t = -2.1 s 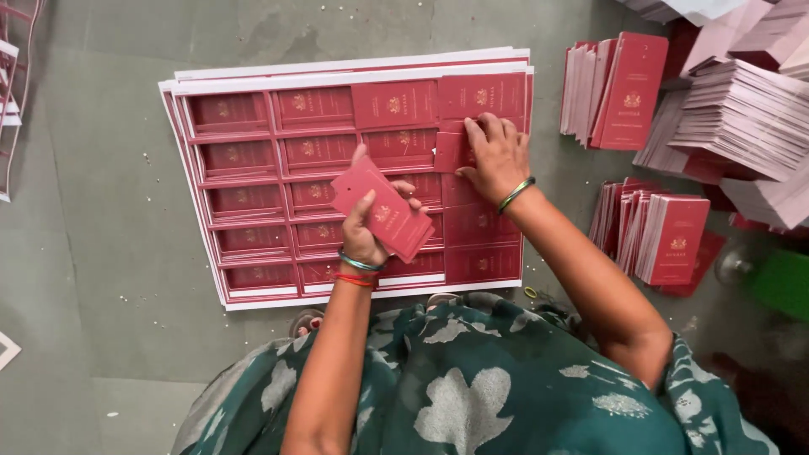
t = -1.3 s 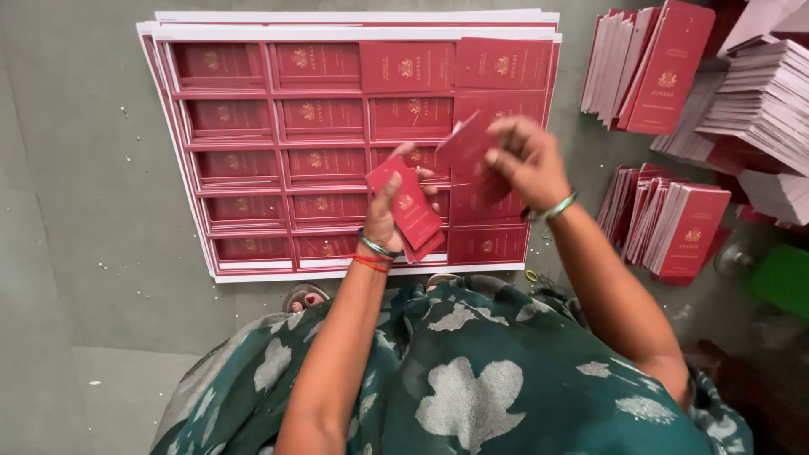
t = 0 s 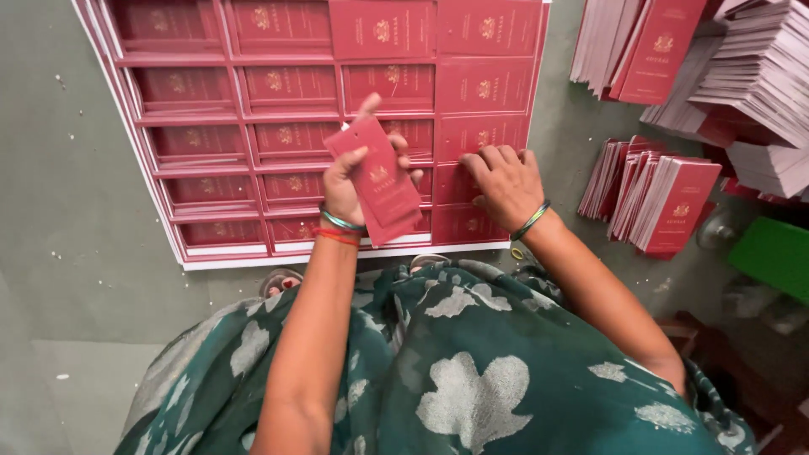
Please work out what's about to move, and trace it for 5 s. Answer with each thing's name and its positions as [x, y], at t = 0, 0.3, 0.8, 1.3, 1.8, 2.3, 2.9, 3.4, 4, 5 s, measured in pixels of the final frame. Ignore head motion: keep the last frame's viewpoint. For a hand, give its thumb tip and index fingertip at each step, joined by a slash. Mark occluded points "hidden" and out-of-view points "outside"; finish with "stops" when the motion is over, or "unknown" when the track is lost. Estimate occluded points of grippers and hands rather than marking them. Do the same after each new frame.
stack of red tags: [377, 179] [379, 184] [400, 192] [451, 196] [450, 133] [445, 141] [452, 142] [377, 53] [369, 68] [379, 72]
red die-cut sheet with white border: [335, 120] [335, 120] [335, 120] [335, 120] [335, 120] [367, 145] [398, 158] [414, 115] [422, 90] [383, 115]
red tag with gold crest: [473, 183] [474, 181] [413, 188] hidden hidden hidden hidden hidden hidden hidden
red tag with gold crest: [383, 29] [383, 29] [383, 29] [383, 29] [383, 29] [383, 29] [396, 39] hidden hidden hidden
left hand: [365, 151]/[375, 99] [365, 148]/[367, 121] [386, 143]/[403, 116] [454, 162]/[454, 158] [359, 57]/[329, 27] [329, 36]/[318, 21] outside/[336, 8] outside/[330, 21] outside/[344, 33] [324, 23]/[323, 56]
right hand: [477, 201]/[466, 160] [487, 184]/[488, 161] [469, 171]/[468, 150] [434, 231]/[438, 143] [442, 154]/[464, 101] [438, 160]/[455, 109] [432, 149]/[453, 105] [363, 79]/[371, 6] [363, 74]/[364, 20] [388, 97]/[364, 11]

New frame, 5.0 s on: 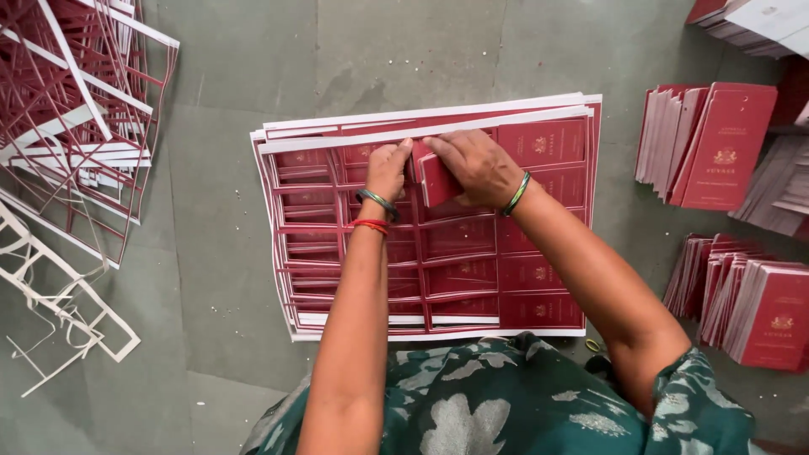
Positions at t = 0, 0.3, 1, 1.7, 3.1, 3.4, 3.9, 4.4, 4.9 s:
stack of red tags: [441, 178] [451, 164] [453, 155] [431, 175] [459, 170] [439, 179] [480, 166] [440, 209] [565, 245]
red tag with gold crest: hidden [424, 163] [424, 165] hidden [428, 166] [439, 167] [453, 169] hidden hidden
left hand: [406, 138]/[403, 161] [408, 140]/[405, 164] [411, 159]/[405, 165] [423, 153]/[420, 165] [431, 146]/[419, 170] [424, 139]/[426, 166] [417, 136]/[430, 161] [413, 136]/[426, 159] [424, 145]/[413, 153]
right hand: [450, 195]/[429, 139] [455, 181]/[434, 130] [450, 181]/[437, 131] [439, 165]/[426, 141] [461, 182]/[463, 143] [456, 190]/[435, 149] [474, 175]/[465, 138] [454, 211]/[423, 179] [539, 240]/[562, 215]

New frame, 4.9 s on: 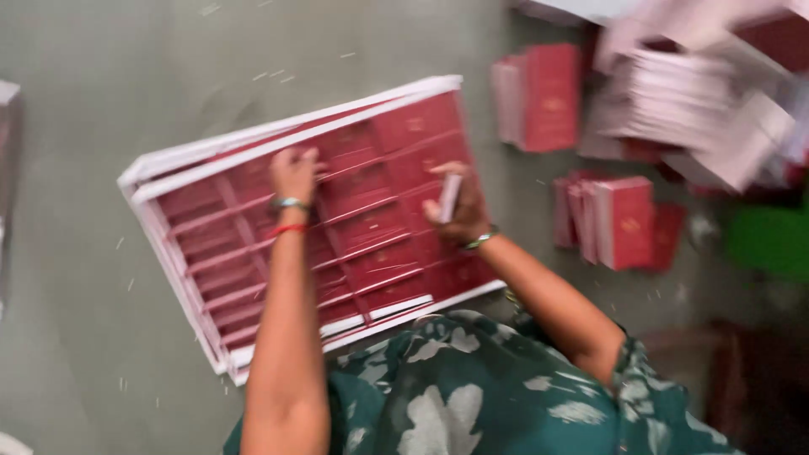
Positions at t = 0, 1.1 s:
stack of red tags: [451, 198] [653, 228]
left hand: [313, 150]/[305, 160] [306, 159]/[284, 147]
right hand: [431, 201]/[440, 172] [642, 224]/[688, 234]

